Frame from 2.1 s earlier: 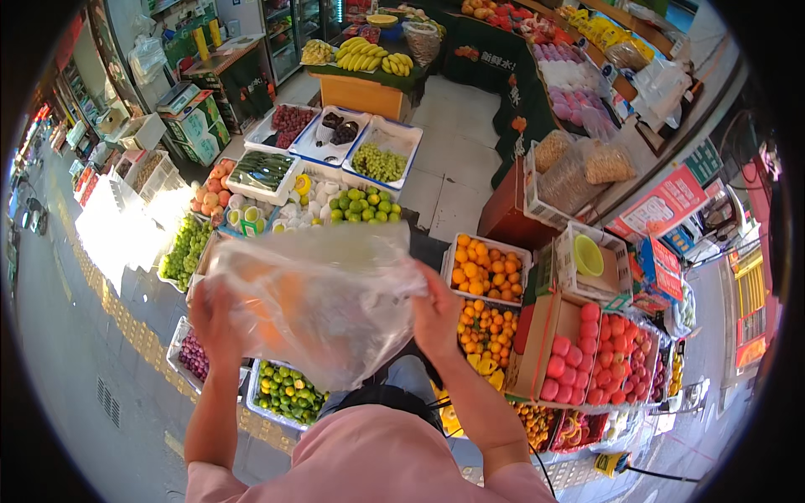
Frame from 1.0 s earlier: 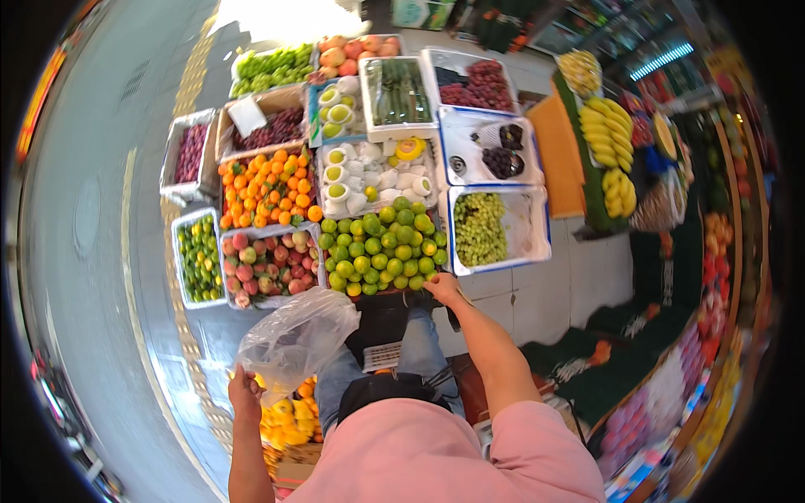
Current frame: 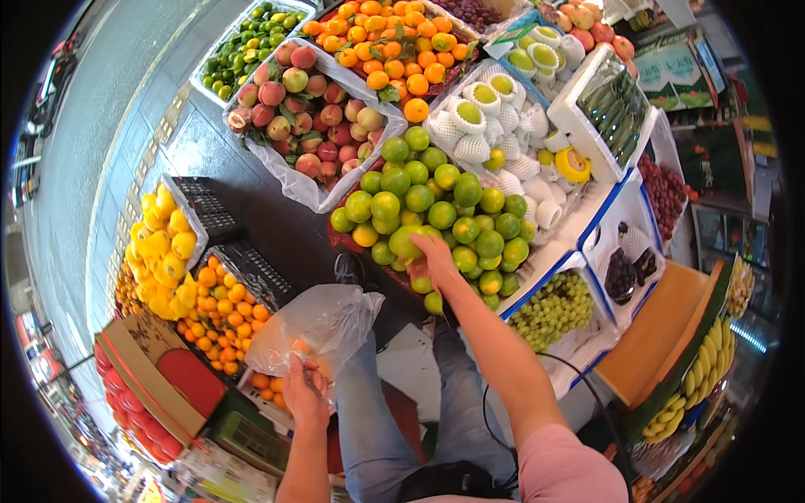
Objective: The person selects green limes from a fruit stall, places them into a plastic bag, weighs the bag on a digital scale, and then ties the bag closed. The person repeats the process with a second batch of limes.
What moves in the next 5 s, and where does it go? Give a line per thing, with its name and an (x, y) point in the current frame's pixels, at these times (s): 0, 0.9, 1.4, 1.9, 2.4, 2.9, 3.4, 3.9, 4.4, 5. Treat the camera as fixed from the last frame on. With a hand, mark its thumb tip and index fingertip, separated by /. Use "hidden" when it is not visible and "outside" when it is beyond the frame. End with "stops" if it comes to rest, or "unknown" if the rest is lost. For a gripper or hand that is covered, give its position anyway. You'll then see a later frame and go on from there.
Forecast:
clear plastic bag: (314, 332) (347, 321) (321, 316) (358, 321) (369, 315) (365, 309) (361, 314) (360, 318) (363, 321) (361, 328)
green lime: (407, 241) (325, 308) hidden hidden hidden hidden hidden hidden hidden hidden
green lime: (419, 199) (394, 199) (369, 295) hidden hidden hidden hidden hidden hidden hidden
dark green lime: hidden (437, 182) (437, 182) (464, 189) (459, 218) (378, 329) (333, 297) hidden hidden hidden
green lime: hidden (433, 175) (433, 175) (433, 175) (433, 175) (433, 175) (446, 173) (432, 258) hidden hidden
left hand: (288, 356)/(310, 369) (328, 367)/(336, 355) (325, 351)/(338, 333) (323, 367)/(333, 349) (345, 364)/(357, 348) (349, 359)/(362, 341) (338, 368)/(350, 354) (342, 365)/(356, 351) (337, 374)/(347, 360) (337, 374)/(348, 360)
right hand: (413, 235)/(408, 242) (383, 211)/(400, 203) (370, 297)/(362, 292) (456, 196)/(470, 182) (468, 195)/(458, 212) (387, 337)/(385, 301) (439, 180)/(454, 159) (443, 242)/(422, 253) (423, 262)/(425, 251) (412, 256)/(421, 236)

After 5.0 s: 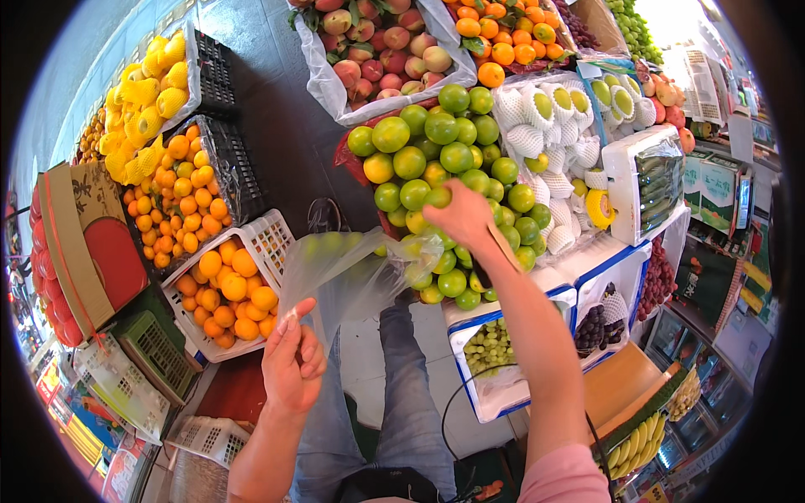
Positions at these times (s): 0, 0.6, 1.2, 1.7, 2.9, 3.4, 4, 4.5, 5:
green lime: hidden (442, 235) (424, 276) (320, 270) hidden hidden hidden hidden hidden
yellow-green lime: hidden hidden hidden (440, 257) (440, 254) (400, 284) hidden hidden hidden
green lime: hidden hidden hidden hidden hidden (485, 281) (477, 274) (458, 285) (450, 280)
left hand: (290, 318)/(310, 304) (276, 321)/(291, 300) (287, 330)/(302, 311) (286, 329)/(300, 312) (292, 328)/(306, 312) (304, 327)/(318, 311) (300, 324)/(314, 310) (306, 329)/(319, 315) (294, 330)/(307, 315)
right hand: (425, 214)/(441, 198) (438, 247)/(450, 229) (420, 287)/(415, 263) (440, 262)/(462, 258) (443, 254)/(447, 247) (405, 282)/(385, 280) (470, 279)/(494, 267) (467, 286)/(442, 281) (439, 286)/(463, 274)

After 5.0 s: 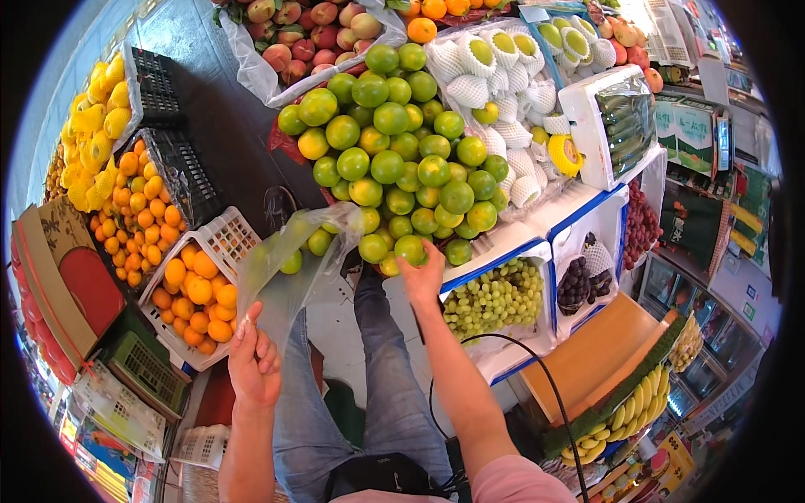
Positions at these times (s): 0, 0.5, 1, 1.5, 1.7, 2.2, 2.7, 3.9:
yellow-green lime: (482, 215) (482, 215) (482, 215) (476, 230) (462, 242) hidden hidden hidden
green lime: hidden hidden hidden hidden hidden (465, 229) (437, 231) hidden
right hand: (398, 257)/(422, 241) (391, 277)/(403, 243) (451, 228)/(465, 220) (486, 224)/(472, 227) (475, 237)/(452, 240) (440, 225)/(463, 215) (456, 224)/(429, 225) (367, 201)/(388, 187)

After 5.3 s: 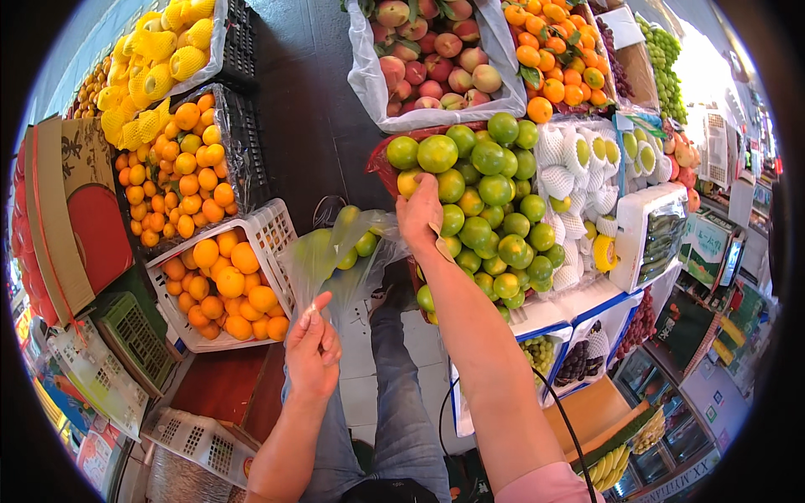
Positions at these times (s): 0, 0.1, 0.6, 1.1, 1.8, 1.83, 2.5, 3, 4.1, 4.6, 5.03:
clear plastic bag: (333, 258) (331, 251) (325, 240) (328, 238) (327, 235) (327, 235) (339, 231) (344, 230) (339, 228) stops
yellow lime: (410, 184) (409, 182) (409, 213) (378, 264) (382, 253) (382, 254) (332, 217) (335, 218) (334, 213) (328, 205) (332, 206)
green lime: hidden hidden hidden hidden (407, 229) (407, 229) (417, 228) (429, 223) hidden hidden hidden
left hand: (314, 314)/(326, 298) (314, 309)/(327, 293) (314, 295)/(329, 280) (312, 292)/(326, 278) (329, 290)/(343, 272) (329, 290)/(343, 272) (330, 287)/(343, 270) (332, 288)/(345, 272) (326, 286)/(336, 268) stops
right hand: (404, 197)/(420, 179) (407, 194)/(420, 179) (417, 220)/(428, 208) (392, 267)/(380, 238) (403, 238)/(378, 247) (400, 240)/(377, 247) (411, 240)/(434, 213) (464, 208)/(483, 193) (376, 259)/(377, 252) (365, 225)/(379, 210) (368, 261)/(387, 230)

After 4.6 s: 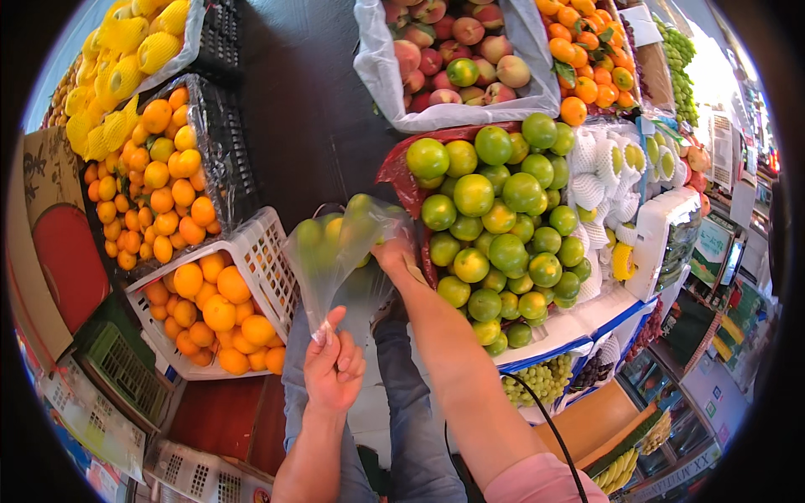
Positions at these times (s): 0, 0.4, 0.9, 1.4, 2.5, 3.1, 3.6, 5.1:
clear plastic bag: (340, 251) (344, 253) (353, 255) (353, 252) (366, 250) stops
green lime: hidden (403, 276) (428, 289) (425, 277) (469, 159) hidden hidden hidden
right hand: (372, 237)/(386, 219) (387, 295)/(407, 254) (454, 269)/(408, 296) (452, 266)/(405, 282) (466, 181)/(485, 139) (518, 219)/(530, 209) (516, 230)/(525, 219) (523, 206)/(544, 179)

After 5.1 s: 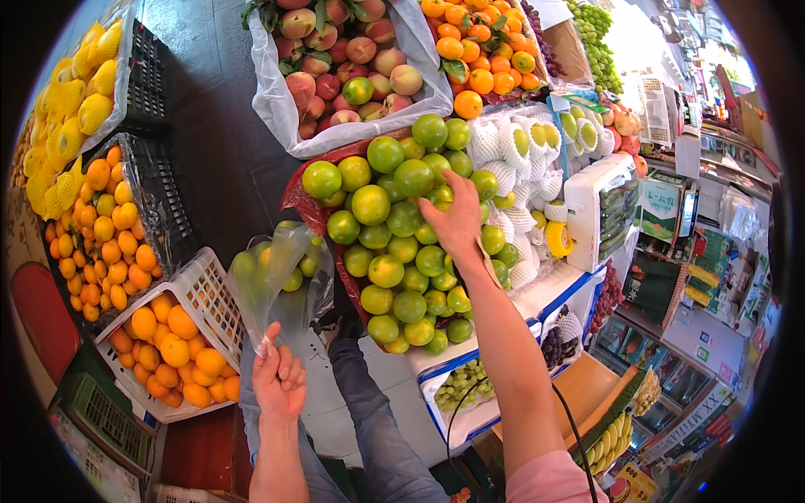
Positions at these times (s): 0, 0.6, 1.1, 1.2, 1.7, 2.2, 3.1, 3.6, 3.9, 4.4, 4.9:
green lime: (414, 179) (422, 223) (374, 261) (358, 275) (286, 306) hidden hidden hidden hidden hidden hidden
green lime: (370, 204) (370, 204) (370, 204) (370, 204) (370, 204) (364, 208) (359, 270) (228, 278) stops
right hand: (425, 206)/(442, 176) (449, 209)/(407, 213) (371, 260)/(372, 247) (350, 278)/(359, 256) (300, 320)/(312, 285) (358, 226)/(378, 186) (363, 268)/(349, 256) (416, 153)/(430, 144) (420, 141)/(438, 115) (380, 229)/(381, 193) (387, 277)/(390, 263)

